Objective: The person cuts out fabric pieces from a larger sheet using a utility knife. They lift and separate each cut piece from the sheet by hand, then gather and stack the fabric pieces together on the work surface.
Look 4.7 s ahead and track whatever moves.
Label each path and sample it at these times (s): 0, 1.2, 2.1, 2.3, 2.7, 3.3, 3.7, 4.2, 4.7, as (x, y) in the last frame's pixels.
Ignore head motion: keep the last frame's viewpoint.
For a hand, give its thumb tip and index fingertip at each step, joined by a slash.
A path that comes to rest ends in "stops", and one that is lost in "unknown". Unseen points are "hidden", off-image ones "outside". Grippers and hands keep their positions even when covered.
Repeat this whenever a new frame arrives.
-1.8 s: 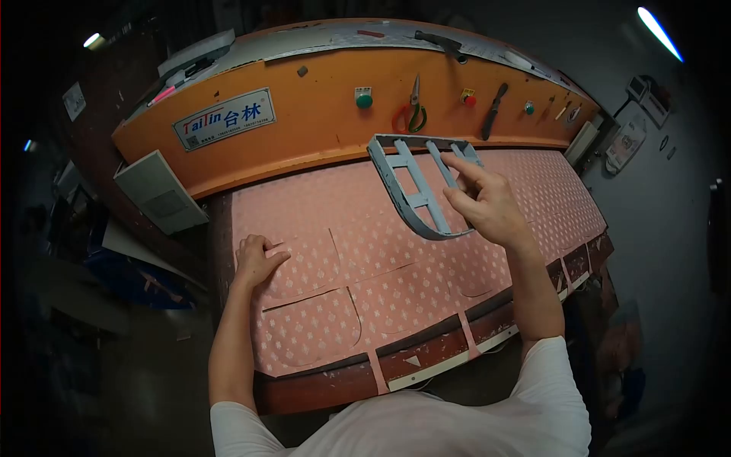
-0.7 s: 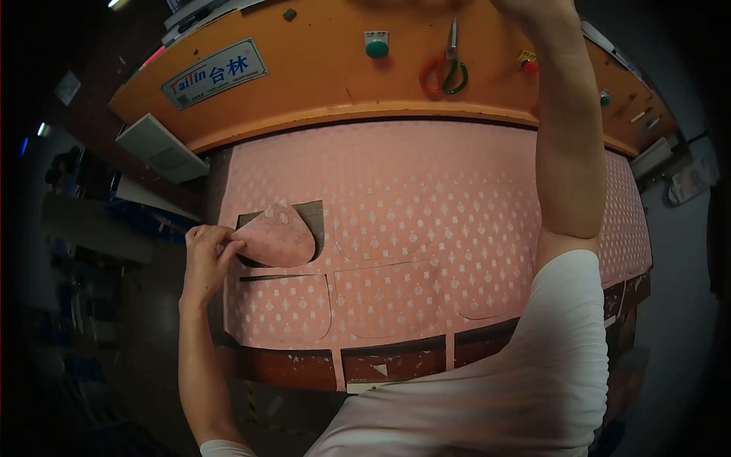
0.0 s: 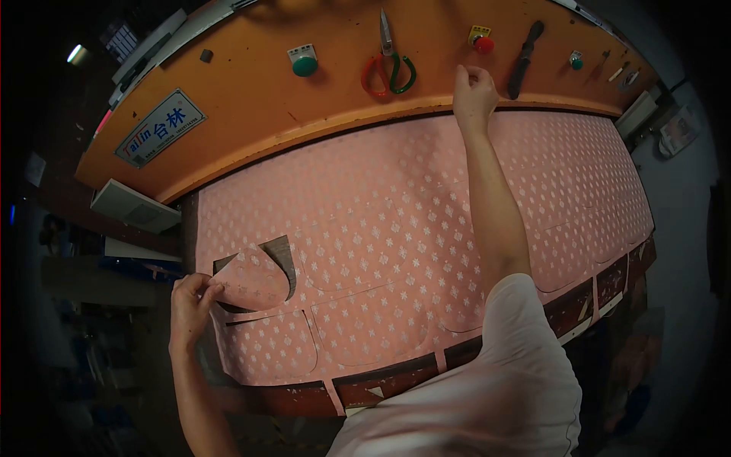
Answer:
silver utility knife: hidden (379, 307) (279, 358) (265, 364) (238, 364) (247, 370) (222, 360) (188, 350) (176, 345)
pink patterned fabric piece: (250, 280) (238, 284) (227, 302) (223, 305) (219, 295) (215, 309) (206, 313) (191, 309) (181, 305)
left hand: (216, 290)/(210, 287) (219, 281)/(216, 266) (207, 299)/(212, 288) (202, 302)/(208, 292) (202, 291)/(205, 279) (198, 307)/(201, 295) (187, 306)/(187, 300) (175, 305)/(174, 298) (167, 300)/(165, 293)
right hand: (459, 67)/(467, 71) (382, 315)/(373, 299) (275, 354)/(275, 348) (262, 360)/(262, 355) (236, 361)/(236, 359) (243, 365)/(243, 367) (220, 354)/(218, 353) (186, 347)/(185, 338) (173, 345)/(174, 333)

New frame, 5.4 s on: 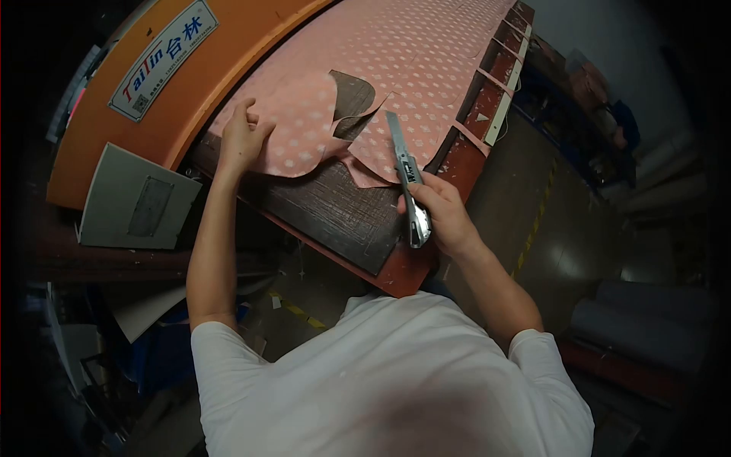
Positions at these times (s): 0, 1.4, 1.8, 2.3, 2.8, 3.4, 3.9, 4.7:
silver utility knife: (408, 179) (516, 128) (497, 112) (476, 120) (492, 129) (488, 139) (484, 154) (478, 158)
pink patterned fabric piece: (379, 146) (379, 146) (388, 141) (400, 135) (424, 116) (422, 97) (441, 106) (375, 103)
left hand: (271, 124)/(254, 103) (400, 121)/(373, 104) (404, 131)/(379, 115) (410, 119)/(393, 121) (438, 107)/(429, 100) (429, 104)/(418, 95) (436, 110)/(437, 100) (369, 94)/(354, 91)
right hand: (413, 184)/(400, 187) (522, 136)/(511, 135) (506, 120)/(496, 122) (486, 127)/(477, 129) (491, 125)/(487, 133) (489, 136)/(486, 146) (483, 150)/(480, 160) (485, 163)/(476, 169)

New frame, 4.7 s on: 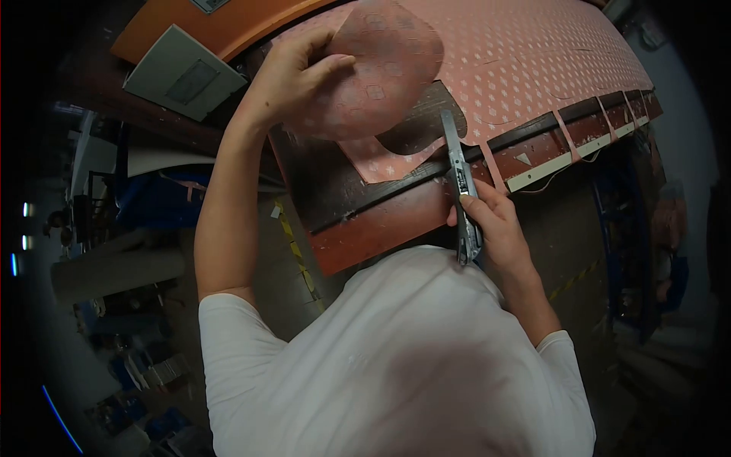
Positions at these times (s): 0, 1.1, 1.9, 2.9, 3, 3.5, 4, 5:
silver utility knife: (461, 186) (549, 139) (589, 111) (570, 84) (569, 99) (580, 125) (575, 136) (570, 98)
pink patterned fabric piece: (363, 73) (401, 37) (473, 50) (473, 50) (473, 50) (473, 50) (473, 50) hidden
pink patterned fabric piece: (503, 87) (503, 87) (503, 87) (543, 74) (551, 71) (566, 67) (570, 66) (436, 74)
left hand: (350, 61)/(345, 54) (358, 19)/(346, 16) (502, 77)/(484, 62) (535, 63)/(525, 58) (543, 61)/(533, 56) (551, 65)/(546, 56) (552, 62)/(551, 55) (445, 40)/(432, 33)
right hand: (464, 196)/(453, 197) (551, 153)/(542, 152) (593, 122)/(582, 116) (580, 92)/(578, 96) (576, 103)/(575, 105) (579, 117)/(569, 120) (577, 131)/(570, 139) (578, 106)/(563, 101)

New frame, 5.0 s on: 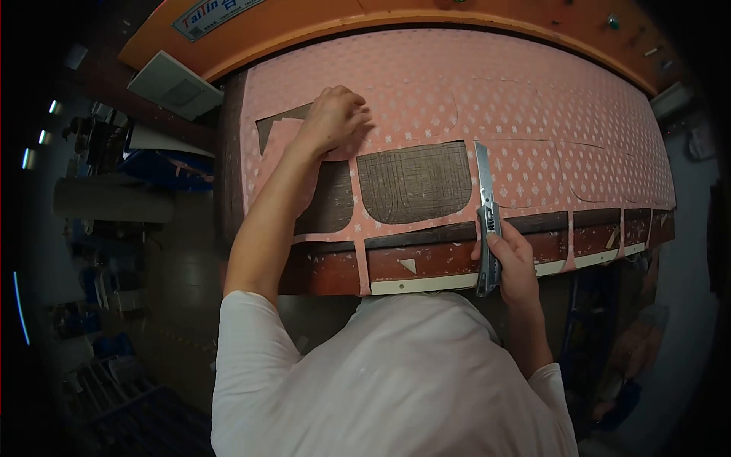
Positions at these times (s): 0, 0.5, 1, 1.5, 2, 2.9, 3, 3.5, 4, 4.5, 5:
silver utility knife: (489, 219) (518, 200) (489, 150) (468, 164) (409, 191) (550, 212) (564, 209) (614, 210) (613, 201) (605, 191) (600, 223)
pink patterned fabric piece: (405, 113) (407, 109) (422, 86) (428, 91) (412, 71) (290, 169) stops
pink patterned fabric piece: (522, 174) (522, 174) (522, 174) (522, 174) (522, 174) (522, 174) (522, 174) (522, 174) (536, 172) (582, 176) (610, 174)
left hand: (365, 116)/(358, 104) (402, 100)/(390, 80) (403, 80)/(389, 66) (407, 86)/(404, 73) (382, 71)/(368, 57) (430, 143)/(424, 137) (483, 166)/(478, 157) (532, 166)/(523, 139) (530, 167)/(522, 142) (560, 154)/(551, 144) (563, 150)/(557, 141)
right hand: (491, 234)/(479, 220) (518, 216)/(508, 202) (485, 136)/(478, 144) (469, 151)/(457, 155) (410, 183)/(402, 191) (552, 219)/(542, 204) (566, 216)/(557, 200) (615, 218)/(607, 209) (615, 213)/(605, 201) (611, 205)/(604, 200) (602, 217)/(592, 221)

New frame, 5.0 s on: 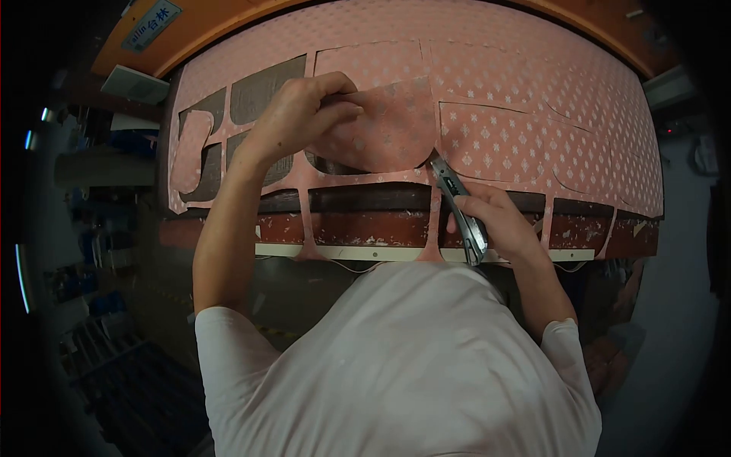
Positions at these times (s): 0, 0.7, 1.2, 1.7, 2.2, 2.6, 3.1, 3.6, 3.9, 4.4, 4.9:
silver utility knife: (458, 206) (418, 226) (397, 229) (434, 199) (427, 205) (465, 238) (424, 131) (405, 120) (405, 119) (397, 123) (388, 122)
pink patterned fabric piece: (377, 128) (365, 134) (339, 144) (240, 150) (216, 153) stops
pink patterned fabric piece: (372, 64) (372, 64) (372, 64) (372, 64) (372, 64) (369, 69) (354, 46) stops
left hand: (350, 110)/(349, 100) (353, 106)/(352, 92) (340, 106)/(338, 90) (222, 140)/(208, 132) (343, 70)/(337, 56) (358, 56)/(355, 41) (336, 36)/(331, 25) (335, 38)/(332, 29) stops
right hand: (459, 197)/(445, 202) (417, 217)/(409, 222) (395, 221)/(388, 229) (438, 206)/(424, 193) (422, 223)/(414, 206) (459, 250)/(456, 231) (423, 130)/(416, 127) (402, 109)/(397, 115) (402, 111)/(396, 117) (393, 114)/(388, 121) (381, 113)/(379, 123)

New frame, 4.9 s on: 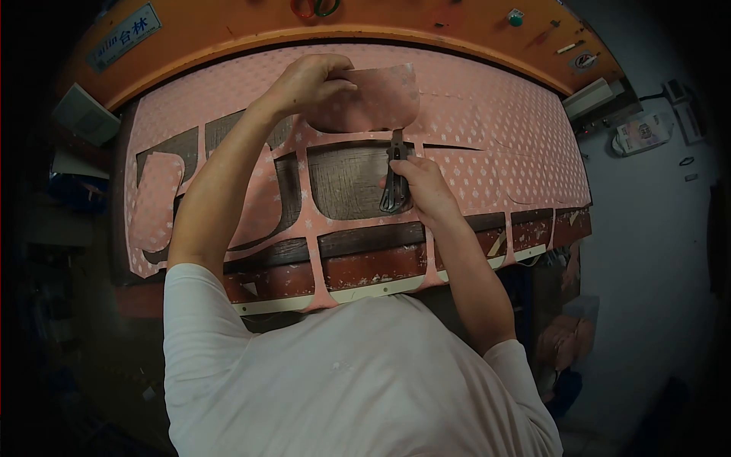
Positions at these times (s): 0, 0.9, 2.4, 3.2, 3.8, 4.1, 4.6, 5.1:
silver utility knife: (397, 169) (359, 196) (428, 197) (536, 202) (538, 200) (531, 186) (532, 186) (527, 212)
pink patterned fabric piece: (364, 99) (356, 77) (245, 192) (289, 187) stops
pink patterned fabric piece: (463, 177) (463, 177) (463, 177) (474, 180) (504, 178) (512, 180) (515, 185) (536, 182)
left hand: (348, 86)/(344, 79) (344, 72)/(337, 65) (238, 208)/(209, 197) (466, 171)/(461, 151) (502, 166)/(499, 147) (511, 167)/(507, 150) (511, 173)/(509, 158) (530, 173)/(527, 160)
right hand: (394, 161)/(387, 169) (360, 193)/(351, 199) (427, 210)/(419, 203) (534, 212)/(528, 204) (542, 214)/(537, 208) (538, 197)/(531, 191) (542, 201)/(534, 202) (533, 215)/(527, 216)

